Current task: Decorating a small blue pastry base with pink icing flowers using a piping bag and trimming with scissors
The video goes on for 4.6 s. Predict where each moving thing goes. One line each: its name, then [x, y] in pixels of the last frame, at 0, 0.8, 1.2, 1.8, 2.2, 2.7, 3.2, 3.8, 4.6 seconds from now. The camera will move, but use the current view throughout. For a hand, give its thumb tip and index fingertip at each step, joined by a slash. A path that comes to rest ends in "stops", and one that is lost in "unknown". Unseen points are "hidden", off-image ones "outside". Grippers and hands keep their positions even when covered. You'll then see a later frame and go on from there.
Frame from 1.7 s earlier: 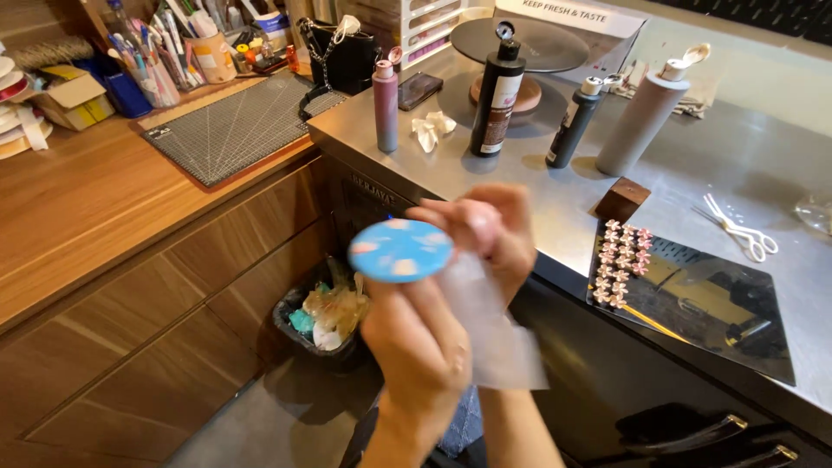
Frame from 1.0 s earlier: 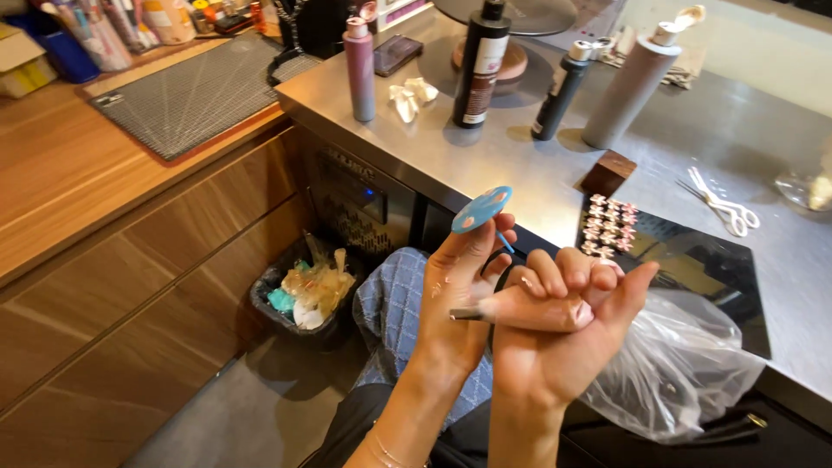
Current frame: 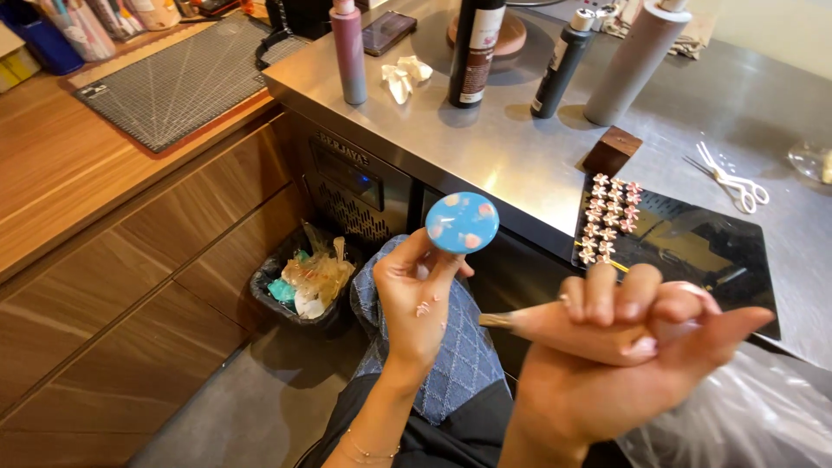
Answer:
blue flower nail: [462, 222] [477, 281] [466, 284] [463, 287] [463, 287] [463, 286] [462, 288] [460, 290] [455, 288]
piping bag with pink icing: [618, 338] [621, 328] [593, 336] [582, 339] [586, 340] [590, 340] [594, 343] [606, 346] [576, 333]
left hand: [467, 240]/[469, 249] [472, 291]/[468, 280] [459, 289]/[460, 287] [459, 293]/[462, 298] [456, 293]/[458, 295] [468, 297]/[461, 302] [463, 294]/[461, 303] [461, 295]/[455, 308] [451, 292]/[444, 291]
right hand: [751, 322]/[658, 317] [759, 333]/[638, 316] [726, 338]/[602, 326] [713, 348]/[597, 340] [719, 346]/[606, 340] [723, 351]/[613, 341] [723, 356]/[614, 349] [741, 361]/[630, 346] [701, 330]/[592, 337]

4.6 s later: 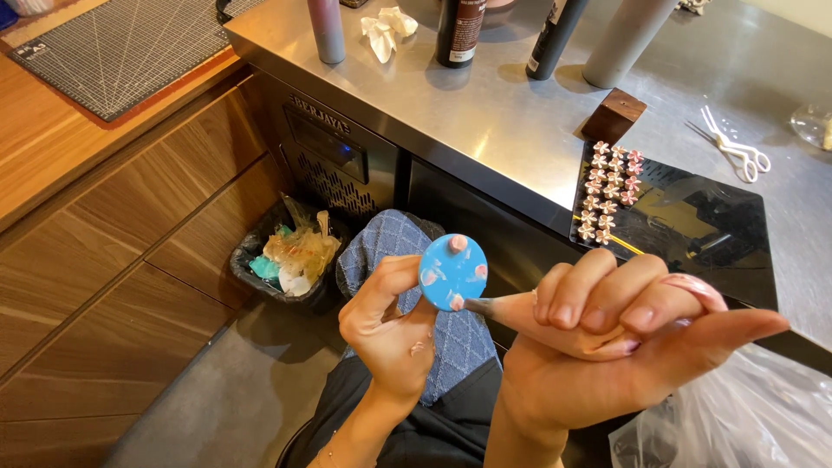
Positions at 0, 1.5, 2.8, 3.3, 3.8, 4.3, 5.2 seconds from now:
piping bag with pink icing: [601, 334] [601, 338] [597, 340] [602, 341] [607, 342] [608, 343] [637, 347]
right hand: [761, 338]/[617, 337] [762, 355]/[625, 351] [760, 362]/[618, 355] [761, 367]/[625, 355] [769, 368]/[630, 363] [771, 371]/[632, 362] [800, 362]/[665, 353]

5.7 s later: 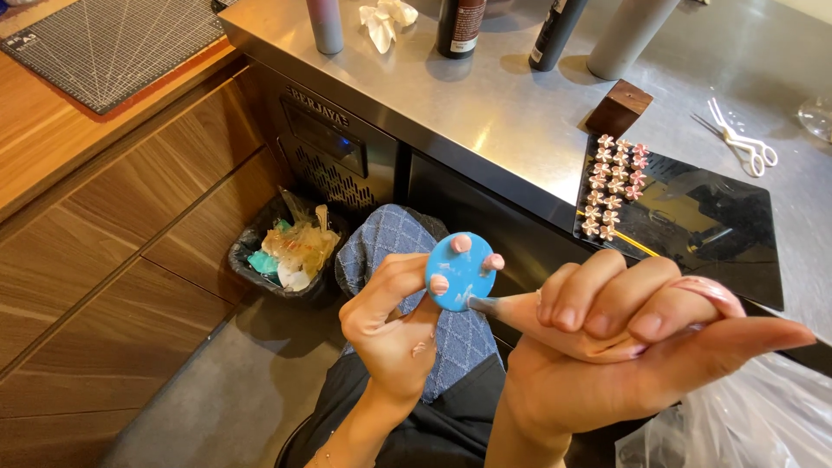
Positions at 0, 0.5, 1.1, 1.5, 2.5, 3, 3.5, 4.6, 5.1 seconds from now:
blue flower nail: [460, 270] [459, 271] [458, 272] [459, 271] [457, 201] [455, 200] [442, 228] [449, 288] [448, 293]
piping bag with pink icing: [605, 335] [608, 339] [617, 341] [617, 342] [600, 331] [611, 379] [668, 396] [644, 375] [643, 384]
left hand: [446, 275]/[445, 275] [448, 274]/[446, 279] [449, 275]/[444, 281] [449, 274]/[445, 282] [473, 223]/[467, 205] [465, 231]/[470, 188] [445, 256]/[444, 252] [442, 300]/[438, 295] [438, 304]/[437, 303]
right hand: [774, 348]/[625, 345] [785, 360]/[635, 351] [795, 369]/[639, 361] [797, 371]/[641, 364] [748, 304]/[638, 336] [803, 408]/[625, 393] outside/[684, 418] outside/[665, 404] outside/[665, 417]

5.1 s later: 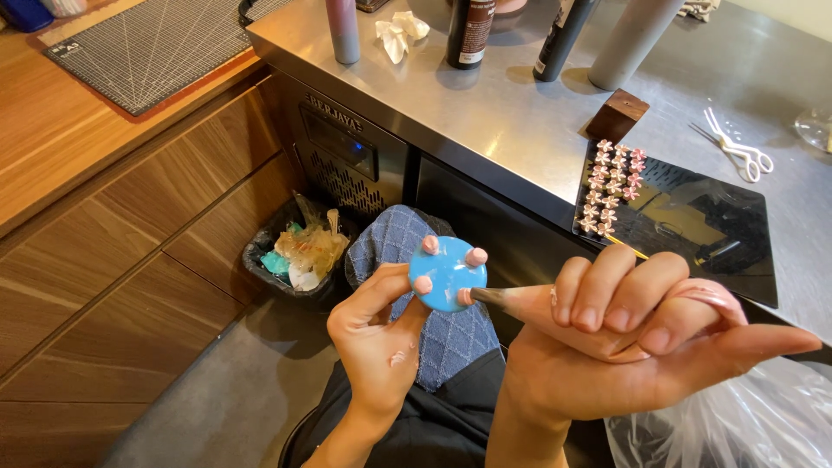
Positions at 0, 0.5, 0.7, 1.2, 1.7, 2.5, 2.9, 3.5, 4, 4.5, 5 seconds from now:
blue flower nail: [447, 273] [446, 273] [445, 273] [445, 274] [447, 277] [442, 276] [439, 297] [431, 304] stops
piping bag with pink icing: [608, 330] [609, 329] [612, 327] [612, 322] [612, 323] [611, 331] [652, 351] [607, 326] stops
left hand: [437, 283]/[436, 282] [436, 284]/[434, 285] [437, 284]/[433, 284] [436, 285]/[433, 286] [434, 288]/[436, 293] [433, 287]/[432, 288] [428, 305]/[418, 296] [423, 312]/[407, 316] [423, 313]/[404, 322] [420, 312]/[413, 329] [422, 316]/[411, 328]
right hand: [784, 357]/[630, 364] [788, 356]/[637, 356] [787, 352]/[641, 356] [783, 347]/[641, 348] [780, 348]/[641, 349] [784, 362]/[641, 359] [810, 353]/[700, 378] [778, 340]/[637, 351] [780, 335]/[642, 350] [779, 342]/[645, 346] [774, 345]/[641, 346]

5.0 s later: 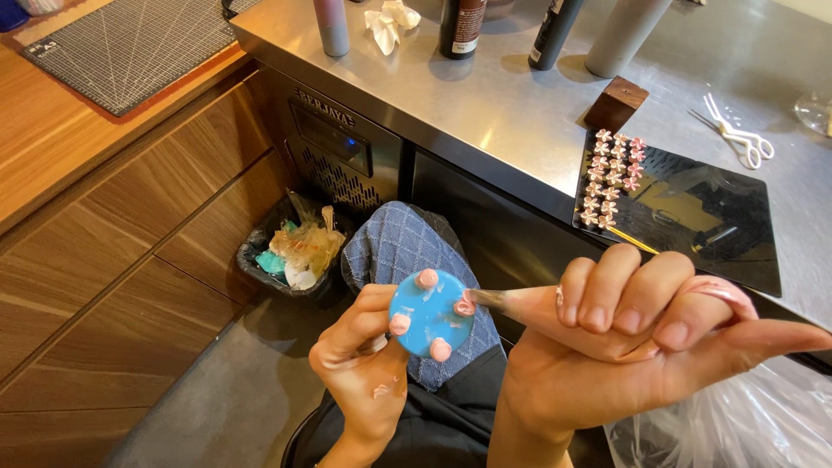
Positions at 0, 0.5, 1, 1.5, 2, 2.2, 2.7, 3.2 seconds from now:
blue flower nail: [432, 313] [428, 312] [423, 311] [433, 299] [461, 323] [462, 325] stops
piping bag with pink icing: [615, 331] [613, 333] [632, 372] [630, 318] [630, 323] stops
left hand: [420, 320]/[409, 333] [417, 319]/[408, 334] [402, 318]/[398, 322] [424, 307]/[421, 308] [443, 325]/[443, 326] [444, 325]/[445, 331] [449, 331]/[444, 331] [448, 331]/[446, 333]
right hand: [798, 357]/[650, 353] [794, 356]/[651, 355] [822, 369]/[689, 401] [804, 344]/[663, 334] [813, 344]/[661, 342] [812, 348]/[658, 350] stops

